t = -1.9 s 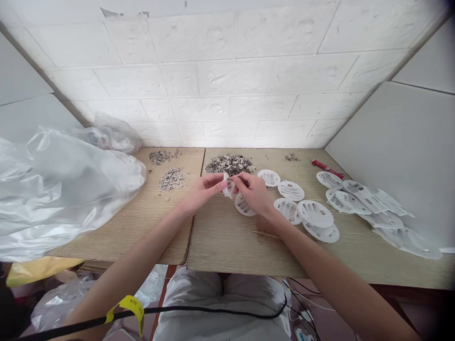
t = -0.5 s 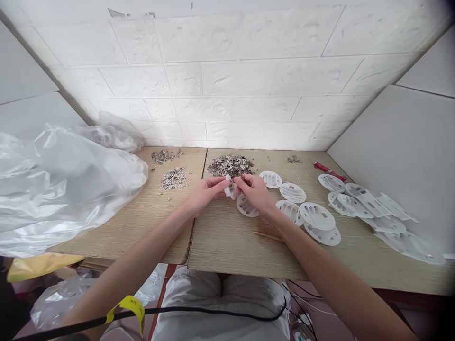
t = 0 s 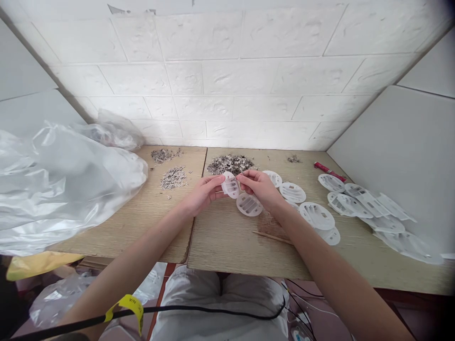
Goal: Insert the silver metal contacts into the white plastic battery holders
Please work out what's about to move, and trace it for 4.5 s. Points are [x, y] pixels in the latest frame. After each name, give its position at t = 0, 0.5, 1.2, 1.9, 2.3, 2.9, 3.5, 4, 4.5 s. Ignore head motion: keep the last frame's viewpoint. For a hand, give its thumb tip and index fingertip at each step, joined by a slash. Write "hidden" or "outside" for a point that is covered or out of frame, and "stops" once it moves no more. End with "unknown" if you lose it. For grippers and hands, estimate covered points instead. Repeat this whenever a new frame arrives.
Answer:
round white plastic battery holder: [230, 185] [230, 186] [230, 183] [223, 180] [223, 181] [225, 187] [226, 188] stops
left hand: [226, 176]/[234, 179] [226, 176]/[235, 180] [223, 171]/[234, 176] [217, 169]/[226, 173] [217, 169]/[226, 174] [226, 176]/[232, 183] [227, 176]/[232, 183] [226, 174]/[233, 183] [226, 178]/[232, 188]
right hand: [236, 176]/[241, 183] [235, 178]/[240, 182] [238, 176]/[242, 178] [267, 233]/[264, 238] [254, 209]/[248, 206] [239, 185]/[240, 194] [239, 186]/[238, 192] stops

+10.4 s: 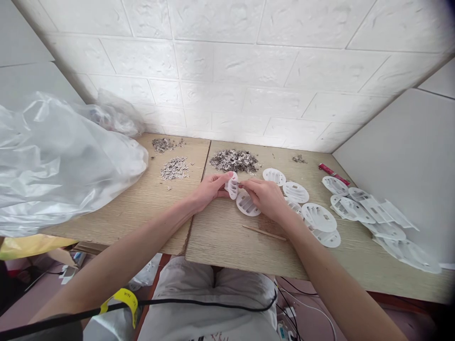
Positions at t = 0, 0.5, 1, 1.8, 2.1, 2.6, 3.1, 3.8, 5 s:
round white plastic battery holder: [232, 186] [234, 183] [226, 171] [221, 182] [219, 188] [211, 207] [211, 214] [210, 217] [227, 189]
thin metal pick tool: [239, 184] [241, 182] [244, 175] [242, 180] stops
left hand: [234, 172]/[239, 185] [234, 170]/[240, 180] [220, 173]/[225, 163] [222, 174]/[224, 173] [220, 177]/[224, 179] [214, 201]/[222, 209] [212, 207]/[219, 213] [212, 206]/[216, 213] [238, 184]/[236, 179]
right hand: [247, 187]/[240, 190] [247, 184]/[244, 190] [256, 182]/[245, 177] [249, 183]/[246, 186] [249, 183]/[246, 187] [250, 183]/[246, 188] [249, 184]/[245, 187] stops

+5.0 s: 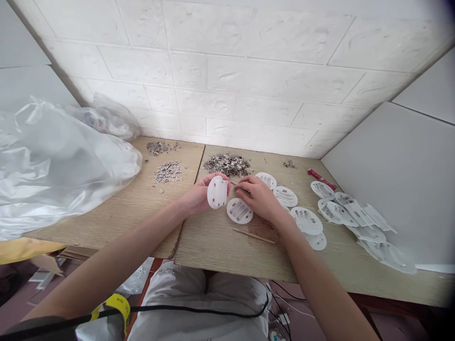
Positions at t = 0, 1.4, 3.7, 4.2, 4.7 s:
round white plastic battery holder: [218, 192] [219, 190] [385, 214] hidden hidden
round white plastic battery holder: [240, 211] [240, 211] [240, 211] [240, 211] [240, 189]
left hand: [228, 188]/[226, 182] [219, 183]/[218, 183] [212, 177]/[214, 173] [214, 177]/[215, 174] [218, 183]/[220, 182]
right hand: [238, 190]/[235, 191] [228, 189]/[224, 186] [369, 210]/[375, 212] [369, 198]/[377, 189] [241, 191]/[236, 179]

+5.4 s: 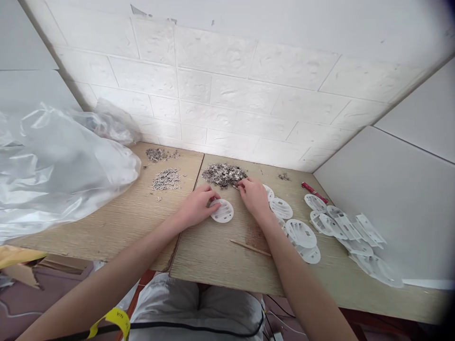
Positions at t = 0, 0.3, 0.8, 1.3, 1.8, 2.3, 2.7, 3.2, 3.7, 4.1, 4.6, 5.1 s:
round white plastic battery holder: [222, 210] [220, 205] [231, 192] [228, 189] [231, 193] [231, 193] [225, 201] [228, 198] [228, 196] [228, 191] [226, 189] [224, 188]
small silver metal contact: hidden [242, 183] [239, 183] [231, 182] [235, 184] [234, 185] [229, 190] [230, 189] [233, 188] [235, 189] [230, 185] [230, 186]
left hand: [220, 204]/[219, 203] [221, 199]/[218, 198] [231, 186]/[222, 187] [231, 184]/[221, 186] [233, 189]/[224, 188] [233, 189]/[225, 186] [232, 190]/[231, 193] [231, 187]/[231, 193] [233, 193]/[232, 188] [226, 189]/[225, 189] [224, 187]/[226, 192] [222, 187]/[226, 192]
right hand: [241, 185]/[237, 186] [246, 184]/[240, 182] [242, 184]/[238, 180] [234, 183]/[230, 181] [238, 185]/[233, 183] [236, 187]/[232, 185] [228, 191]/[230, 188] [231, 190]/[230, 190] [236, 188]/[234, 190] [240, 182]/[240, 183] [232, 188]/[231, 188] [231, 188]/[230, 191]

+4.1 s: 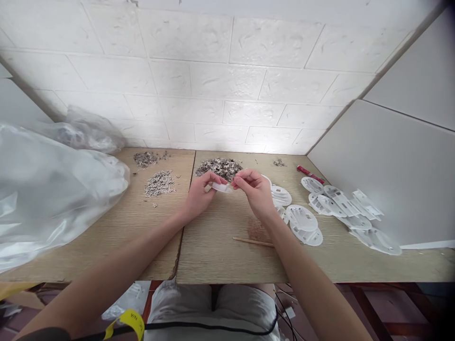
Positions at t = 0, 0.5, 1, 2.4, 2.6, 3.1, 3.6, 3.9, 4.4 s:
round white plastic battery holder: [223, 188] [221, 186] [219, 185] [226, 192] [224, 193] [224, 194] [226, 198] [222, 200] [222, 198]
right hand: [234, 177]/[235, 178] [227, 184]/[227, 184] [226, 184]/[226, 187] [235, 178]/[235, 179] [231, 181]/[230, 182] [230, 184]/[229, 186] [228, 187]/[226, 189] stops

